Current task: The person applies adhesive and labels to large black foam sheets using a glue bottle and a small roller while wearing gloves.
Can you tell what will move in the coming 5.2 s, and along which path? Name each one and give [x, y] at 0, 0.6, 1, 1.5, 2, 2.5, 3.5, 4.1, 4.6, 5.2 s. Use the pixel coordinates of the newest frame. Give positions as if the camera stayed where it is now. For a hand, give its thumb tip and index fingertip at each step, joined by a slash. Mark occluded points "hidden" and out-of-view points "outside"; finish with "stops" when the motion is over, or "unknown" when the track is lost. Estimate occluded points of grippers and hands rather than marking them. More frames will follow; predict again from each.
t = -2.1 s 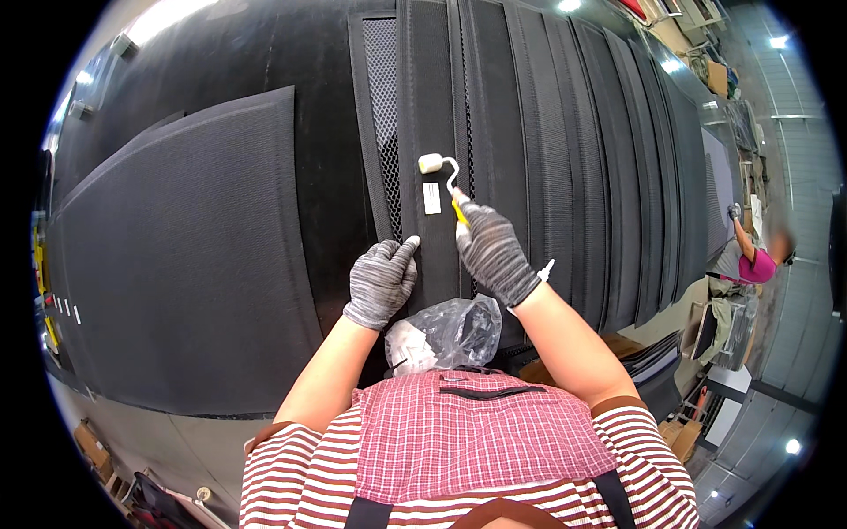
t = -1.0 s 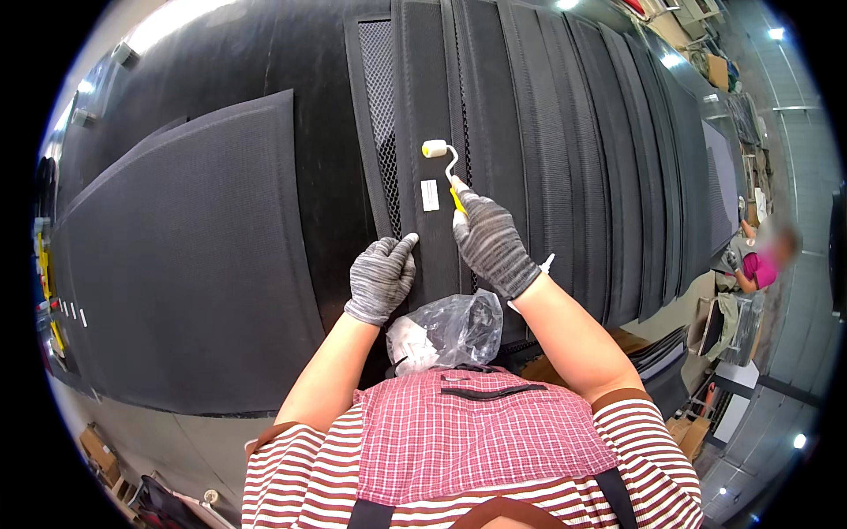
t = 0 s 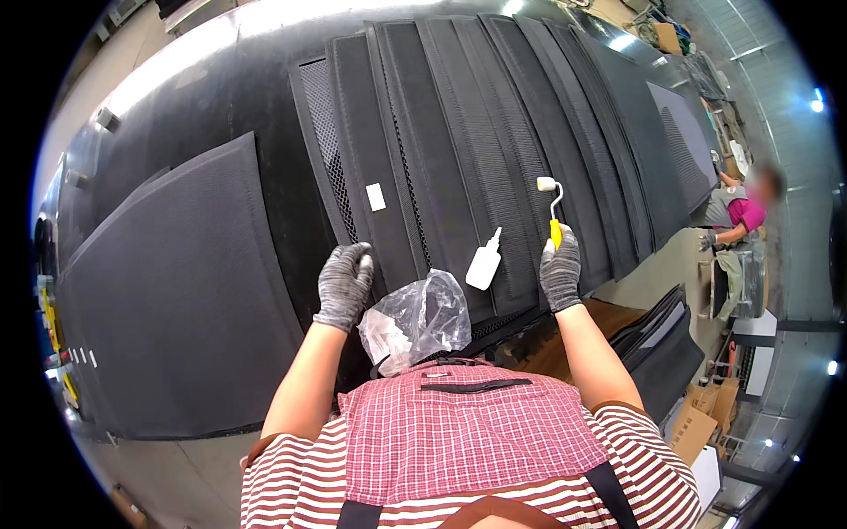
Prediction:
white glue bottle: [484, 263] [484, 263] [484, 263] [484, 263] [484, 263] [484, 263] [490, 209] [474, 172] [455, 165] [454, 159]
clear plastic bag of labels: [416, 323] [407, 333] [396, 316] [400, 315] [402, 314] [422, 316] stops
small white label: hidden hidden hidden hidden hidden [454, 298] [434, 245] stops
left hand: [369, 261]/[367, 249] [407, 311]/[406, 305] [362, 319]/[351, 307] [369, 319]/[359, 309] [369, 320]/[360, 309] [434, 310]/[425, 288] [424, 253]/[425, 245] [427, 259]/[426, 247] stops
right hand: [546, 242]/[557, 224] [416, 319]/[404, 311] [395, 317]/[393, 309] [389, 313]/[387, 306] [395, 305]/[390, 299] [464, 294]/[455, 303] [494, 217]/[493, 201] [469, 173]/[478, 162] [447, 169]/[457, 155] [447, 163]/[454, 151]

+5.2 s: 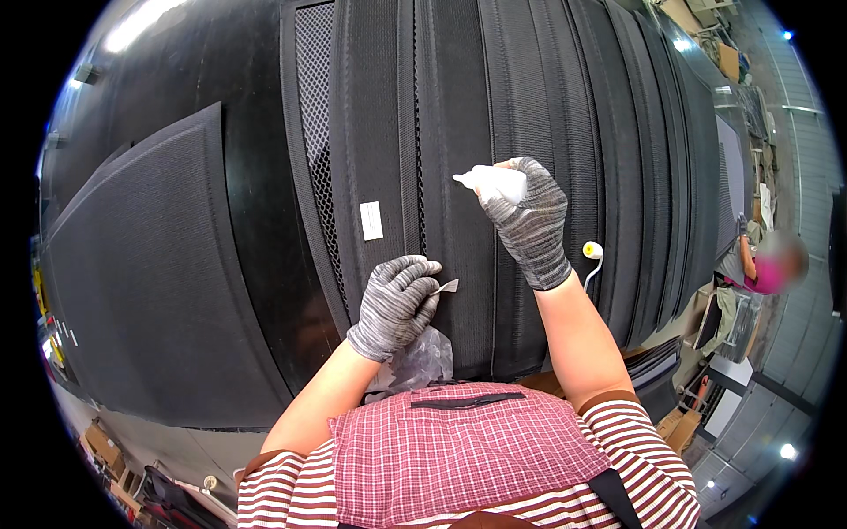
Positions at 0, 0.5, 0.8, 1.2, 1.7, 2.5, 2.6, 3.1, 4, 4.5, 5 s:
white glue bottle: [495, 184] [497, 204] [501, 210] [496, 186] [505, 183] [509, 213] [509, 214] [506, 204] [505, 214] [501, 216] [496, 191]
right hand: [484, 188]/[497, 171] [484, 208]/[500, 190] [487, 213]/[505, 195] [484, 192]/[500, 174] [490, 186]/[507, 172] [495, 215]/[513, 200] [496, 217]/[512, 202] [493, 208]/[508, 192] [491, 216]/[506, 199] [488, 217]/[503, 200] [483, 199]/[500, 180]

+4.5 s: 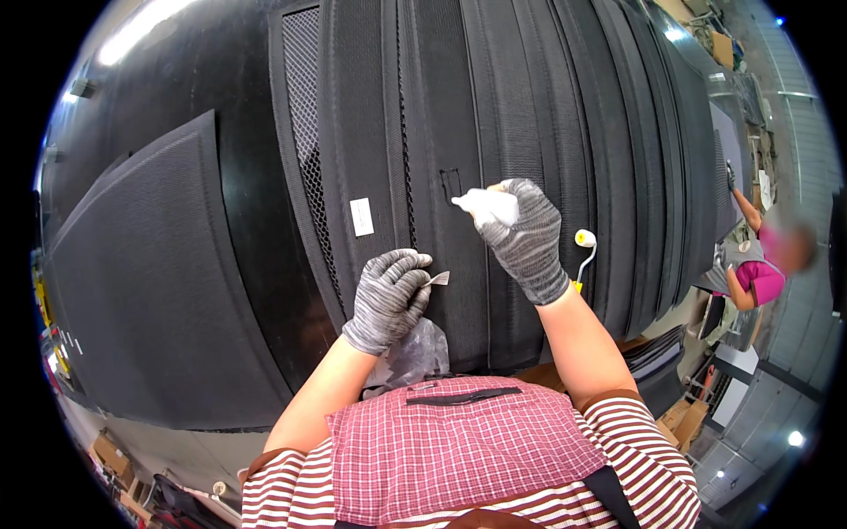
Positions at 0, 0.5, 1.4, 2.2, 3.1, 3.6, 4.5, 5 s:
white glue bottle: [490, 206] [483, 182] [485, 206] [461, 300] [468, 312] stops
small white label: [439, 279] [439, 278] [438, 279] [427, 269] [458, 208] [451, 190] stops
left hand: [424, 287]/[426, 277] [424, 286]/[426, 276] [422, 285]/[425, 276] [414, 284]/[410, 272] [423, 238]/[424, 222] [435, 236]/[441, 217] [441, 229]/[445, 202] [426, 239]/[432, 217]
right hand: [476, 208]/[491, 191] [471, 190]/[487, 171] [475, 203]/[489, 185] [477, 311]/[486, 301] [464, 201]/[467, 197] [458, 180]/[458, 173] [457, 166]/[460, 151] [571, 290]/[582, 287]

